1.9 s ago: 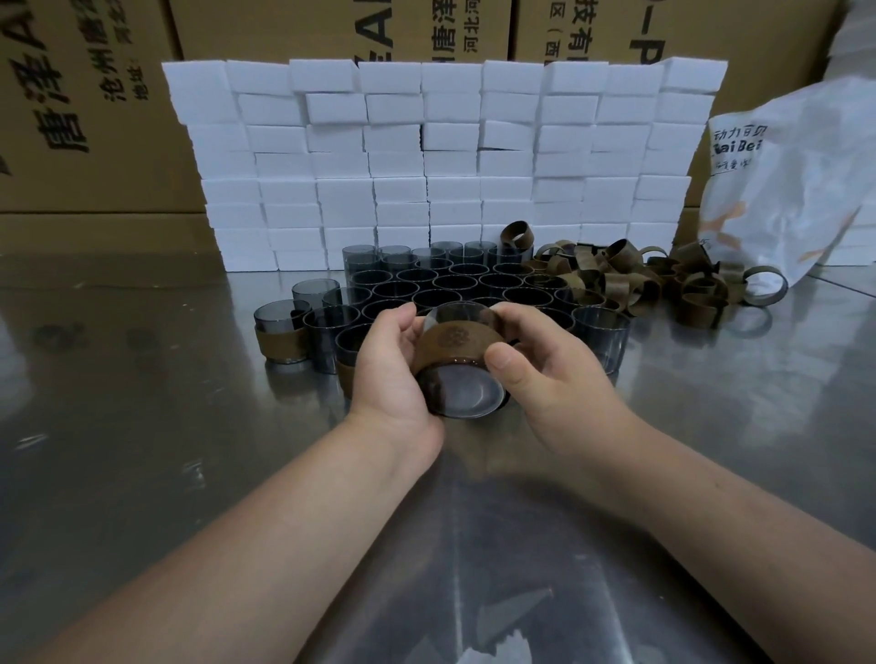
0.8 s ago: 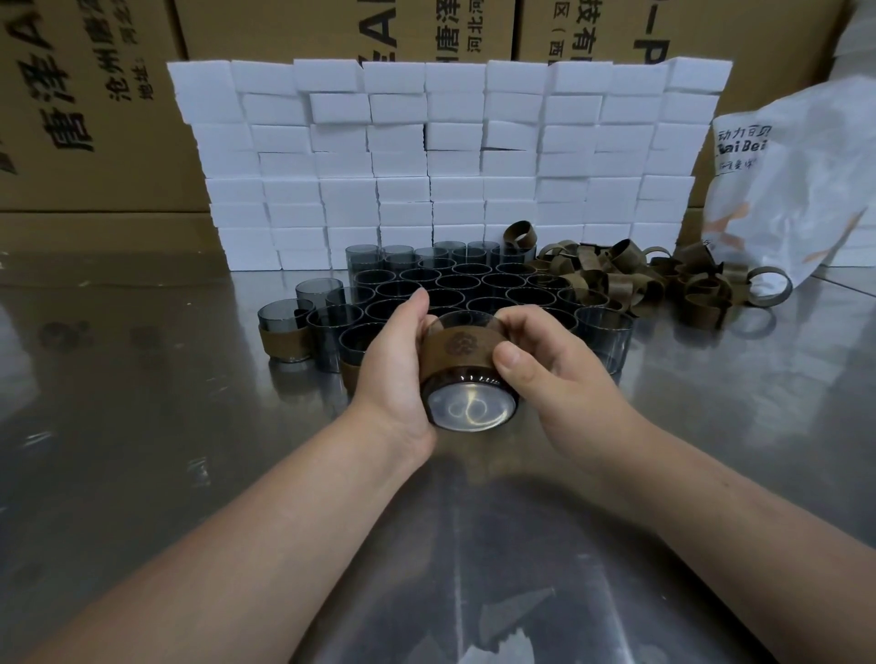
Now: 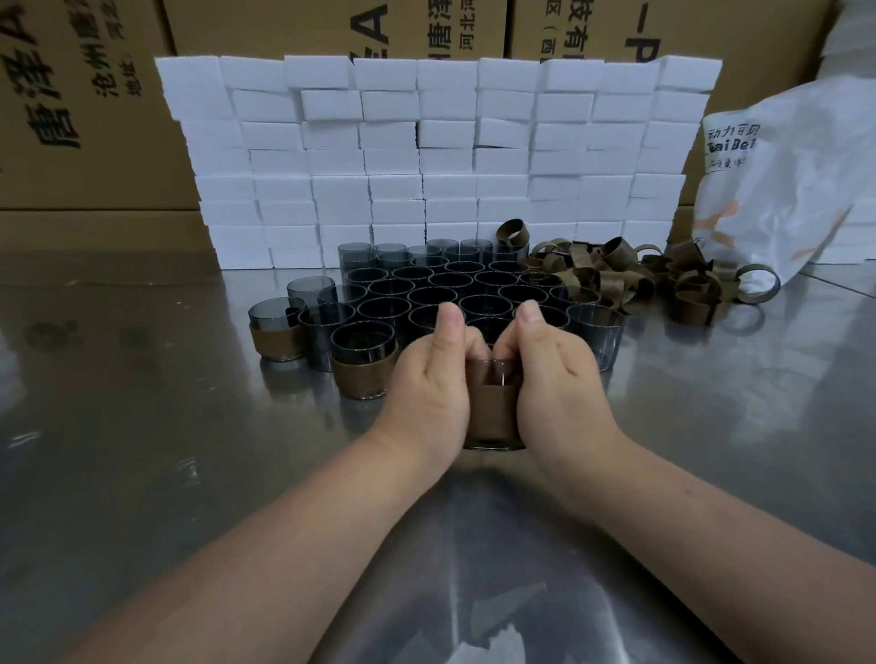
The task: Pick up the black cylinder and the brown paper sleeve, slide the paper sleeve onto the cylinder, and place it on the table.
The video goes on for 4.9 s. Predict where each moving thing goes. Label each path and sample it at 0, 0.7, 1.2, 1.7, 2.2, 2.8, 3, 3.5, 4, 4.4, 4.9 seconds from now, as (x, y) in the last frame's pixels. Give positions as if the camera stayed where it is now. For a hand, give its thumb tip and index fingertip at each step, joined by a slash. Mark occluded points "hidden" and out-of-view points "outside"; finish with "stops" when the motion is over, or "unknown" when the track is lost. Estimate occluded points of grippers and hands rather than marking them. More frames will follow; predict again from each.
dark glass cylinder cup: (493, 404) (494, 385) (490, 396) (487, 401) (485, 384) (461, 378) (463, 374) (444, 355) (425, 355) stops
brown paper sleeve: (493, 411) (494, 377) (490, 391) (487, 396) (485, 376) (474, 391) (476, 399) (460, 382) (409, 380) stops
left hand: (456, 296)/(477, 381) (468, 307)/(502, 366) (454, 305)/(475, 380) (455, 305)/(455, 380) (435, 291)/(495, 355) (484, 346)/(463, 370) (483, 361)/(471, 359) (454, 350)/(446, 315) (522, 406)/(510, 425) (521, 392)/(491, 432) (524, 401)/(478, 437)
right hand: (522, 302)/(503, 372) (517, 300)/(499, 365) (522, 301)/(503, 371) (519, 303)/(491, 381) (526, 288)/(494, 364) (551, 296)/(500, 330) (551, 296)/(504, 333) (540, 300)/(502, 337) (561, 292)/(528, 319) (617, 263)/(596, 272) (627, 310)/(641, 262)

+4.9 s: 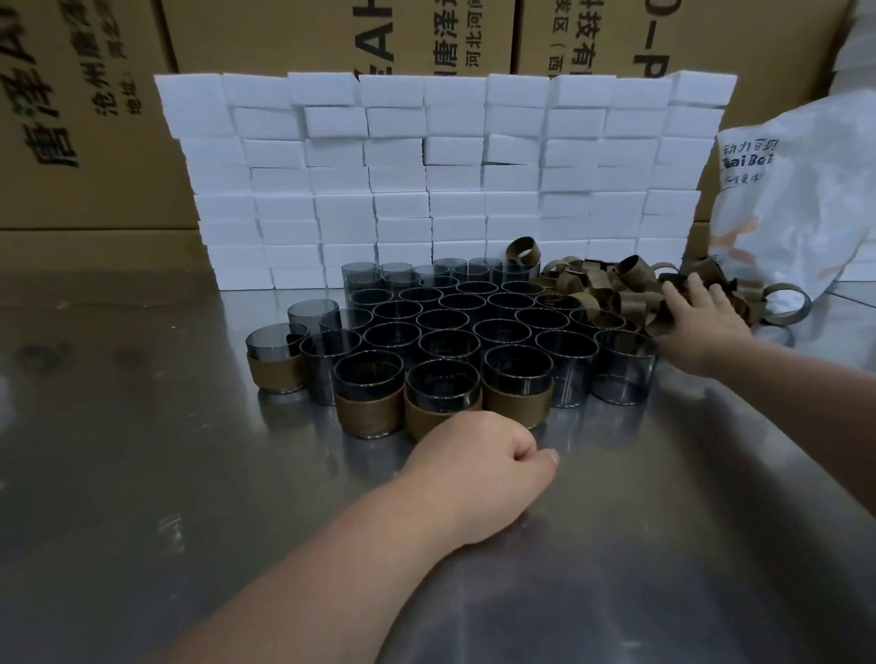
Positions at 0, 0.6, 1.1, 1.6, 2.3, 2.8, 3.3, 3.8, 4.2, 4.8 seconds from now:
dark glass cylinder cup: (623, 367) (623, 367) (623, 367) (623, 367) (623, 367) (611, 375) (583, 385) (524, 358) (500, 333) (523, 340)
brown paper sleeve: hidden hidden hidden hidden (734, 291) (609, 346) (663, 312) (613, 330) (611, 370) (571, 362)
left hand: (555, 443)/(504, 487) (557, 443)/(520, 487) (553, 442)/(508, 488) (555, 442)/(522, 486) (547, 434)/(508, 474) (546, 432)/(511, 474) (588, 454)/(550, 329) (585, 418)/(516, 308) (556, 384)/(446, 266) (539, 387)/(475, 278)
right hand: (651, 333)/(664, 282) (633, 325)/(631, 293) (658, 339)/(648, 280) (630, 298)/(647, 297) (744, 300)/(707, 302) (632, 326)/(601, 343) (653, 314)/(621, 336) (599, 327)/(566, 326) (562, 351)/(554, 350) (538, 378)/(495, 364)

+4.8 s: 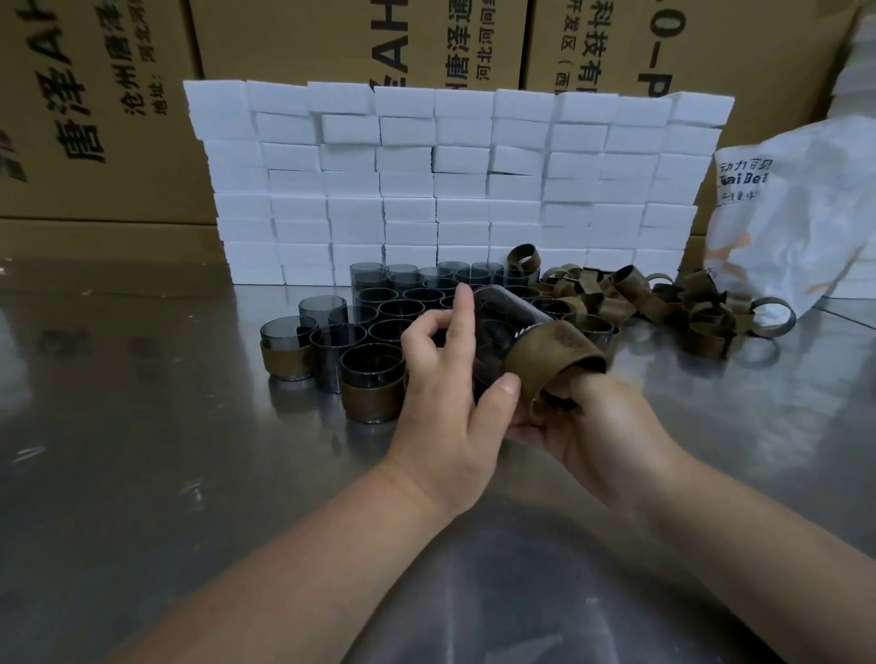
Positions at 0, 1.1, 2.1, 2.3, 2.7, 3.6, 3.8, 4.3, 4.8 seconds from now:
dark glass cylinder cup: (506, 334) (515, 328) (522, 327) (519, 333) (512, 342) (521, 339) (502, 354) (483, 367) (480, 379)
brown paper sleeve: (553, 359) (529, 338) (528, 340) (526, 336) (522, 328) (526, 323) (501, 369) (482, 386) (479, 389)
left hand: (519, 375)/(468, 280) (502, 349)/(480, 272) (492, 353)/(491, 287) (494, 351)/(489, 291) (502, 336)/(494, 306) (493, 333)/(500, 295) (473, 324)/(499, 310) (407, 300)/(479, 319) (407, 304)/(453, 354)
right hand: (524, 372)/(485, 357) (529, 397)/(493, 376) (528, 399)/(505, 369) (526, 386)/(513, 374) (520, 368)/(513, 370) (550, 351)/(522, 311) (530, 398)/(527, 310) (528, 429)/(506, 312) (522, 429)/(498, 332)

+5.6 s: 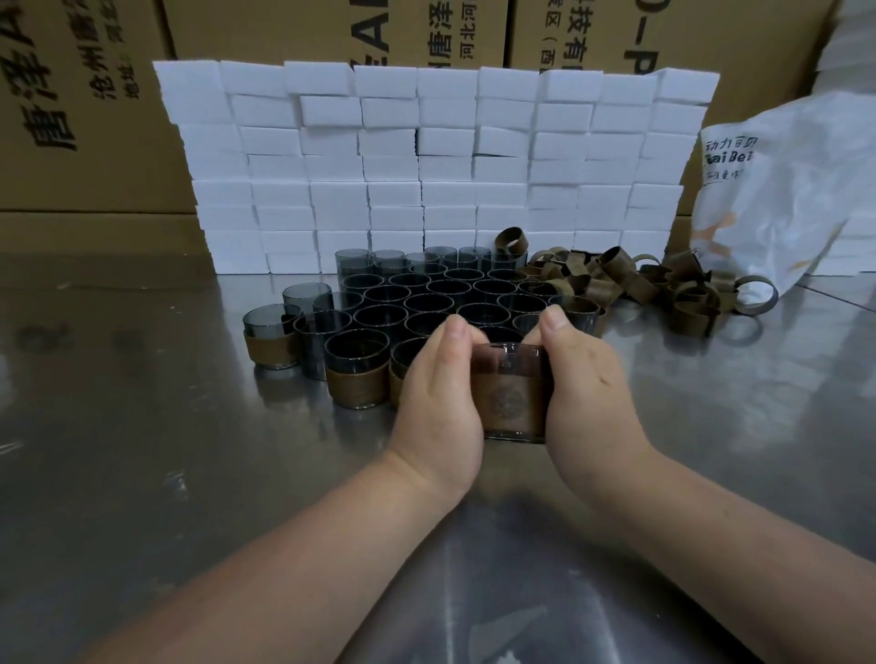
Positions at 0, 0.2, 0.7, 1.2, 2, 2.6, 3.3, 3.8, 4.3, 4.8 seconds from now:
dark glass cylinder cup: (511, 392) (522, 404) (499, 417) (487, 426) (517, 394) (575, 358) (550, 373) stops
brown paper sleeve: (511, 403) (514, 411) (503, 426) (502, 426) (517, 396) (570, 361) (557, 392) stops
dark glass cylinder cup: hidden hidden hidden hidden hidden (538, 336) (538, 336) (550, 324) (583, 308) (581, 390)
left hand: (470, 311)/(508, 362) (478, 321)/(503, 377) (471, 316)/(486, 399) (465, 318)/(478, 408) (471, 324)/(516, 353) (505, 367)/(525, 386) (516, 385)/(533, 406) (548, 419)/(555, 407) (570, 463)/(568, 389) (467, 376)/(491, 368)
right hand: (540, 307)/(525, 379) (547, 311)/(539, 387) (538, 324)/(528, 398) (541, 324)/(519, 402) (551, 310)/(540, 380) (593, 301)/(607, 364) (577, 313)/(553, 278) (556, 303)/(548, 288) (592, 282)/(592, 308) (569, 323)/(598, 376)

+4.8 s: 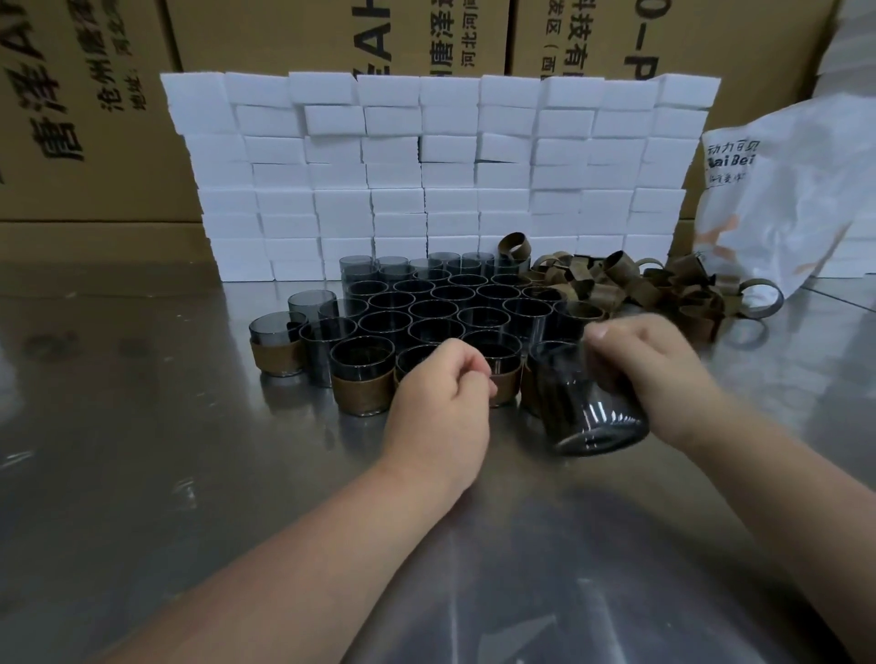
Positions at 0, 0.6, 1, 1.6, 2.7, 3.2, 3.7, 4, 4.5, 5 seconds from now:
dark glass cylinder cup: (589, 397) (554, 376) (541, 383) (541, 401) (523, 374) (438, 311) (442, 305) (447, 301) (451, 295) (459, 306)
brown paper sleeve: hidden hidden hidden hidden (691, 297) (560, 282) (503, 322) (498, 324) (482, 309) (466, 307)
left hand: (473, 383)/(497, 375) (540, 431)/(518, 331) (572, 436)/(510, 308) (570, 427)/(543, 379) (547, 389)/(491, 312) (464, 325)/(404, 268) (444, 324)/(421, 264) (526, 347)/(410, 258) (458, 320)/(404, 253) (425, 323)/(421, 266)
right hand: (575, 329)/(604, 382) (563, 320)/(559, 369) (562, 315)/(540, 362) (643, 348)/(640, 303) (655, 294)/(688, 297) (564, 268)/(552, 265) (507, 301)/(465, 311) (507, 318)/(463, 313) (482, 360)/(463, 354) (472, 337)/(451, 303)

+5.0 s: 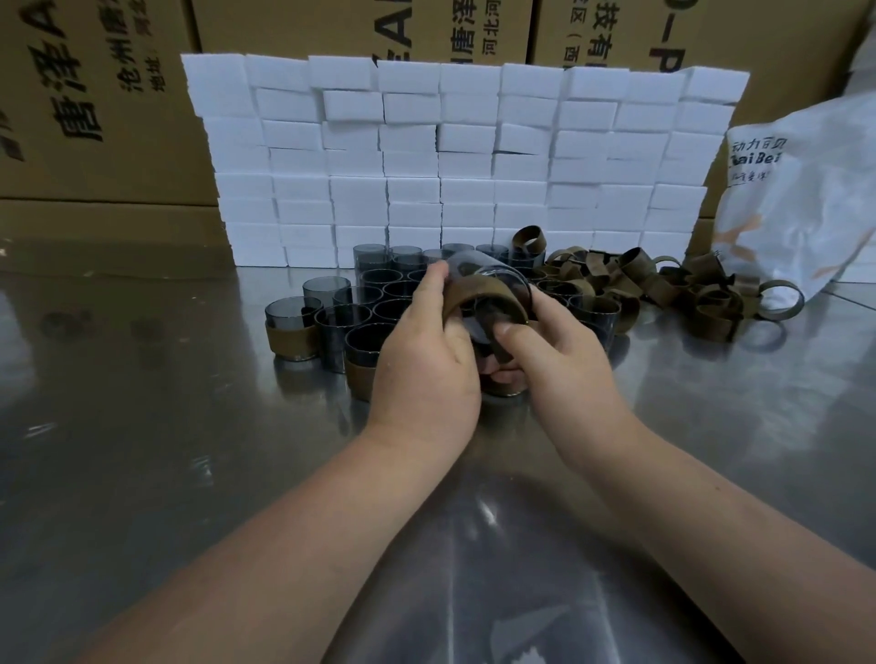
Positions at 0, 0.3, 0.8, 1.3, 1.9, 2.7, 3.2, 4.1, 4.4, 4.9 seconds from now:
dark glass cylinder cup: (485, 293) (480, 300) (483, 295) (482, 295) (477, 301) (502, 341) (499, 354) (503, 379) (507, 383) (508, 387)
brown paper sleeve: (486, 296) (483, 293) (489, 288) (491, 284) (487, 284) (502, 329) (501, 371) (503, 382) stops
left hand: (443, 312)/(441, 254) (452, 300)/(443, 256) (462, 285)/(447, 259) (458, 278)/(445, 280) (473, 271)/(444, 271) (459, 297)/(490, 273) (430, 283)/(494, 288) (459, 300)/(484, 355) (473, 299)/(481, 364) (461, 291)/(486, 366)
right hand: (493, 326)/(472, 292) (470, 343)/(485, 278) (490, 332)/(503, 289) (498, 332)/(497, 278) (493, 319)/(501, 287) (535, 283)/(488, 290) (556, 279)/(491, 299) (553, 291)/(524, 359) (542, 287)/(536, 365) (540, 288)/(532, 367)

